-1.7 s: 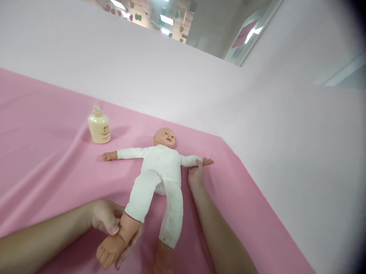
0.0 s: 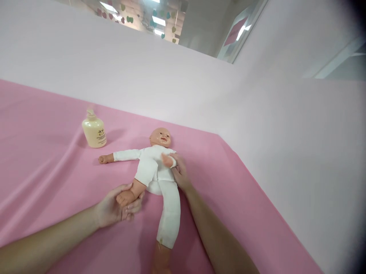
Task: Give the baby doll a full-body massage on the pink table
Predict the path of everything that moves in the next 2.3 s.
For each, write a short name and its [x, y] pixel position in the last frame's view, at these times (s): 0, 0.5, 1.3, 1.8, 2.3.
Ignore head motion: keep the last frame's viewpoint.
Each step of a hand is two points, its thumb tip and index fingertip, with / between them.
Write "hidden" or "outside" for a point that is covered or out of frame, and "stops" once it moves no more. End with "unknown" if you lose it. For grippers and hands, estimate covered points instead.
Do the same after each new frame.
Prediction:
left hand: [131, 185]/[138, 200] [130, 210]/[140, 223] [137, 182]/[138, 203] [111, 248]/[126, 253] [134, 199]/[135, 220]
right hand: [173, 164]/[172, 155] [180, 161]/[182, 151] [171, 168]/[169, 157] [192, 158]/[196, 150] [181, 159]/[185, 150]

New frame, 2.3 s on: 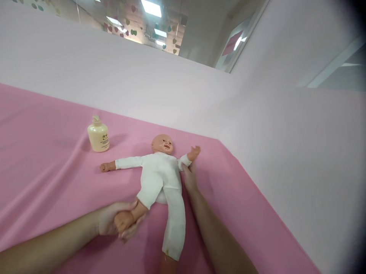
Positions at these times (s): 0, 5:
left hand: [136, 202]/[136, 223] [130, 212]/[146, 212]
right hand: [181, 164]/[185, 155] [189, 165]/[197, 156]

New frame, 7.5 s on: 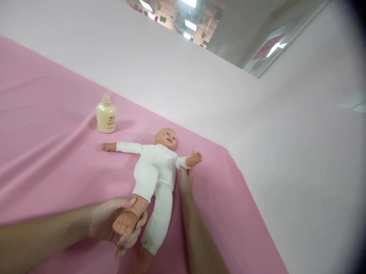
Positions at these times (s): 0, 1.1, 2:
left hand: [135, 196]/[135, 226] [132, 173]/[127, 203] [143, 184]/[139, 217]
right hand: [182, 164]/[182, 159] [176, 166]/[179, 156] [175, 170]/[173, 160]

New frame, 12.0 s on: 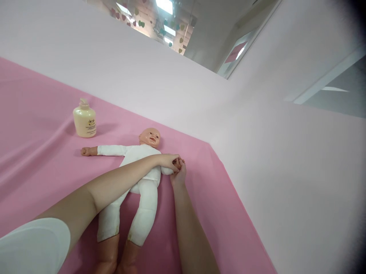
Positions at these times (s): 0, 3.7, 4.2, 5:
left hand: [177, 172]/[180, 164] [177, 164]/[178, 161] [185, 153]/[178, 159] [185, 158]/[182, 157]

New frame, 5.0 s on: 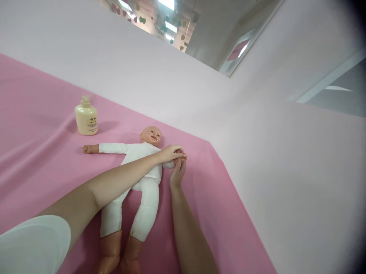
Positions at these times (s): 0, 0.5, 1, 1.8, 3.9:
left hand: [187, 157]/[183, 156] [182, 159]/[186, 161] [181, 159]/[186, 162] [180, 161]/[186, 159] [180, 155]/[176, 160]
right hand: [179, 158]/[178, 152] [181, 161]/[179, 156] [184, 158]/[179, 156] [183, 161]/[187, 156] [179, 157]/[181, 152]

